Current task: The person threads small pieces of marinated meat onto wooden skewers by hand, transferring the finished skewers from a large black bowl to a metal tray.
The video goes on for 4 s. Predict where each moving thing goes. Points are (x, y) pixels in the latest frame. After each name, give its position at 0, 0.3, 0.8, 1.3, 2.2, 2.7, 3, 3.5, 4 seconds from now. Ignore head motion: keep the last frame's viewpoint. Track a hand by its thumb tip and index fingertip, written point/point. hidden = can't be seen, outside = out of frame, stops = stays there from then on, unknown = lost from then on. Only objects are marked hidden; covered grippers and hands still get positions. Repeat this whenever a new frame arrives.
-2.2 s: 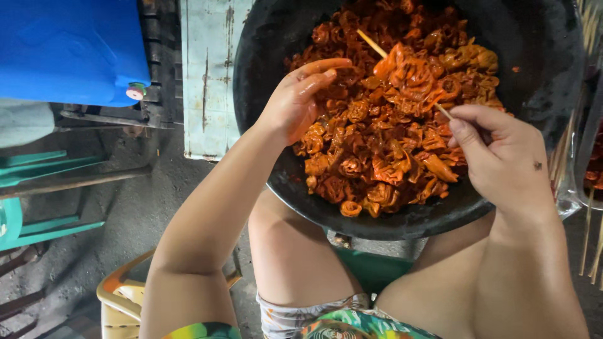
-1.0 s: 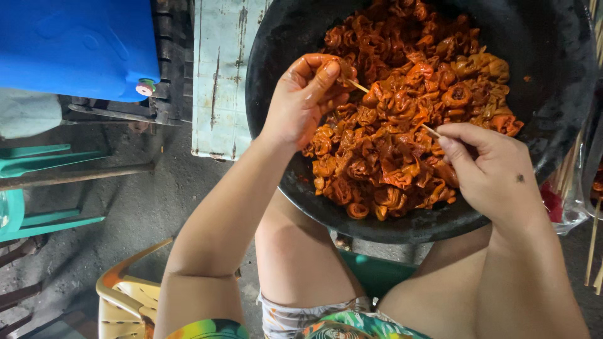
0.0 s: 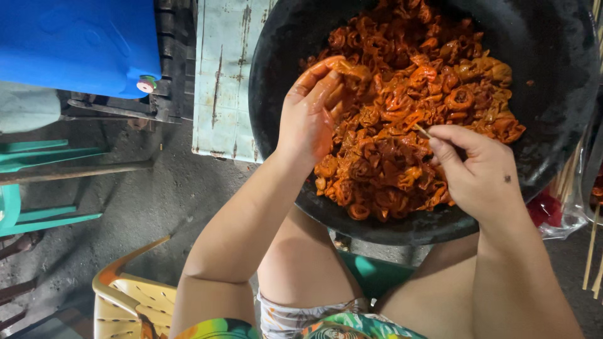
wooden skewer with meat: (394, 107) (393, 109) (394, 110) (393, 105) (411, 85) (368, 114) (367, 116) (358, 117) (407, 120)
marinated meat piece: (351, 73) (348, 72) (358, 84) (356, 69) (376, 31) (320, 86) (319, 85) (308, 76) (374, 47)
left hand: (331, 74)/(336, 61) (326, 69)/(323, 57) (344, 80)/(351, 68) (364, 81)/(368, 59) (322, 156)/(320, 135) (295, 87)/(302, 69) (307, 81)/(318, 72) (316, 95)/(303, 63) (352, 159)/(349, 142)
right hand: (435, 141)/(430, 130) (432, 144)/(429, 132) (435, 144)/(432, 133) (433, 142)/(430, 131) (442, 130)/(432, 130) (406, 147)/(399, 146) (396, 147)/(390, 144) (396, 155)/(389, 156) (426, 184)/(416, 179)

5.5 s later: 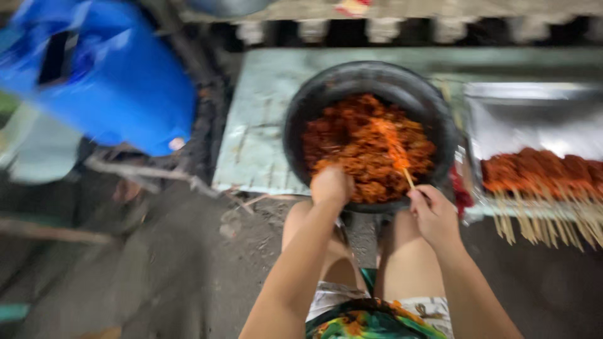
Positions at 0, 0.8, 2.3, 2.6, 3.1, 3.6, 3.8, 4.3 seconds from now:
wooden skewer with meat: (399, 158) (599, 170) hidden hidden hidden hidden hidden hidden
wooden skewer: hidden hidden (439, 105) (458, 101) (437, 101) (428, 109) (431, 116) (411, 117)
marinated meat piece: (381, 127) (593, 137) hidden hidden hidden hidden hidden hidden
left hand: (348, 176)/(340, 178) (347, 176)/(342, 170) (346, 183)/(343, 171) (348, 181)/(344, 171) (350, 174)/(346, 166) (332, 151)/(336, 138) (337, 156)/(337, 145) (338, 171)/(338, 165)
right hand: (412, 188)/(408, 190) outside (439, 112)/(448, 115) (455, 98)/(457, 99) (444, 127)/(438, 126) (429, 126)/(421, 123) (430, 128)/(422, 125) (412, 125)/(405, 123)

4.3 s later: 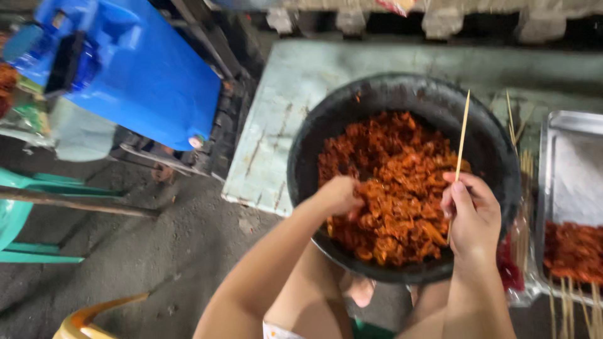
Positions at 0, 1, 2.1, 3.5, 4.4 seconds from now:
wooden skewer: (458, 169) (404, 192) (414, 179) (404, 187) (397, 184)
left hand: (360, 203)/(362, 193) (348, 170)/(350, 164) (352, 165)/(348, 161) (350, 155)/(353, 152) (360, 160)/(361, 150)
right hand: (457, 181)/(447, 176) (427, 209)/(421, 199) (433, 201)/(433, 199) (426, 204)/(424, 193) (419, 202)/(416, 192)

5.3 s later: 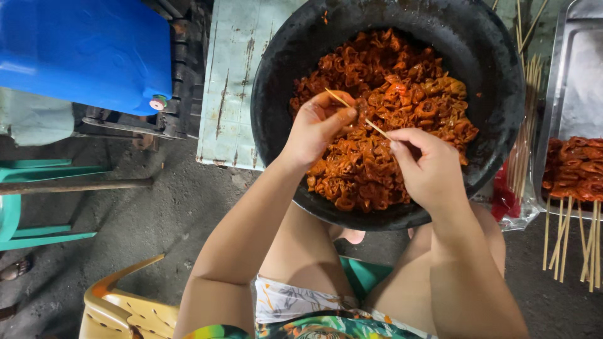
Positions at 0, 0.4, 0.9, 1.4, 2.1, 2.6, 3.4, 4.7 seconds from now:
wooden skewer: (371, 124) (361, 116) (416, 87) (435, 87) (418, 88) (413, 89) (411, 89) (392, 107)
marinated meat piece: (356, 113) (362, 114) (420, 88) (439, 88) (420, 88) (416, 88) (413, 89) (393, 107)
marinated meat piece: hidden hidden hidden hidden hidden hidden (331, 107) (318, 94)
left hand: (349, 109)/(349, 100) (352, 113)/(352, 101) (345, 168)/(366, 132) (328, 137)/(328, 127) (305, 111)/(312, 90) (306, 143)/(309, 138) (330, 125)/(335, 110) (318, 90)/(323, 83)
right hand: (396, 143)/(392, 133) (399, 140)/(395, 134) (444, 125)/(440, 119) (461, 123)/(459, 118) (444, 124)/(443, 117) (441, 123)/(439, 117) (439, 123)/(436, 117) (425, 132)/(420, 122)

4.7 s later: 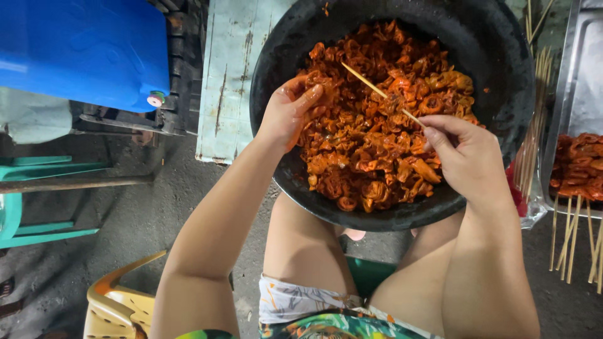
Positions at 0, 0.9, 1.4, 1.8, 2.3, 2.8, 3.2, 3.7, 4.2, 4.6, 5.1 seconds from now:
wooden skewer: (394, 104) (382, 115) (377, 113) (377, 112) (378, 114) (373, 109) (371, 107) (408, 93) (393, 100) (378, 120) (385, 111)
marinated meat piece: (395, 104) (384, 116) (377, 113) (376, 111) (376, 113) (374, 111) (377, 111) (423, 108) (408, 113) (396, 130) (404, 123)
marinated meat piece: (318, 89) (320, 78) (324, 76) (330, 77) (332, 77) (363, 100) (367, 96) (414, 94) (398, 103) (382, 122) (390, 114)
left hand: (318, 86)/(323, 79) (317, 77)/(317, 68) (329, 85)/(326, 70) (318, 75)/(315, 67) (319, 75)/(320, 70) (357, 97)/(355, 89) (367, 102)/(361, 92) (326, 136)/(342, 121) (317, 90)/(321, 79) (312, 86)/(318, 67) (312, 80)/(310, 74)
right hand: (427, 129)/(422, 118) (421, 137)/(415, 125) (410, 136)/(405, 125) (410, 135)/(405, 123) (408, 137)/(404, 126) (405, 136)/(402, 127) (403, 136)/(400, 130) (432, 127)/(428, 120) (427, 132)/(425, 124) (413, 142)/(412, 133) (422, 139)/(422, 130)

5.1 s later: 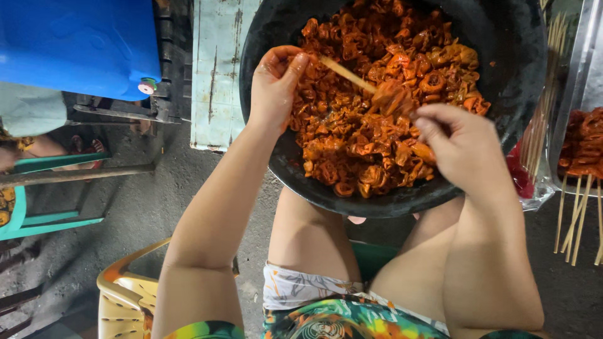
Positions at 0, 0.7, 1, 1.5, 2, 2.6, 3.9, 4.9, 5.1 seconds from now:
wooden skewer: (382, 93) (435, 61) (414, 75) (384, 97) (382, 100) (377, 103) (378, 105) (365, 84) (363, 88)
marinated meat piece: (402, 105) (449, 81) (434, 92) (407, 108) (405, 111) (396, 115) (397, 116) (387, 105) (363, 85)
marinated meat piece: (387, 96) (440, 62) (421, 78) (393, 98) (391, 101) (381, 105) (382, 106) (373, 89) (347, 70)
marinated meat piece: hidden (348, 103) (325, 83) (312, 67) (316, 67) (326, 72) (324, 67) (335, 53) (325, 57)
left hand: (303, 62)/(302, 55) (351, 118)/(355, 104) (331, 85)/(330, 68) (300, 65)/(300, 60) (302, 65)/(303, 58) (332, 75)/(328, 62) (319, 71)/(322, 58) (383, 98)/(382, 80) (364, 87)/(362, 69)
right hand: (422, 122)/(422, 112) (461, 103)/(460, 95) (451, 111)/(449, 103) (428, 124)/(427, 112) (426, 126)/(425, 112) (412, 127)/(415, 115) (415, 129)/(413, 120) (405, 129)/(401, 131) (403, 130)/(399, 130)

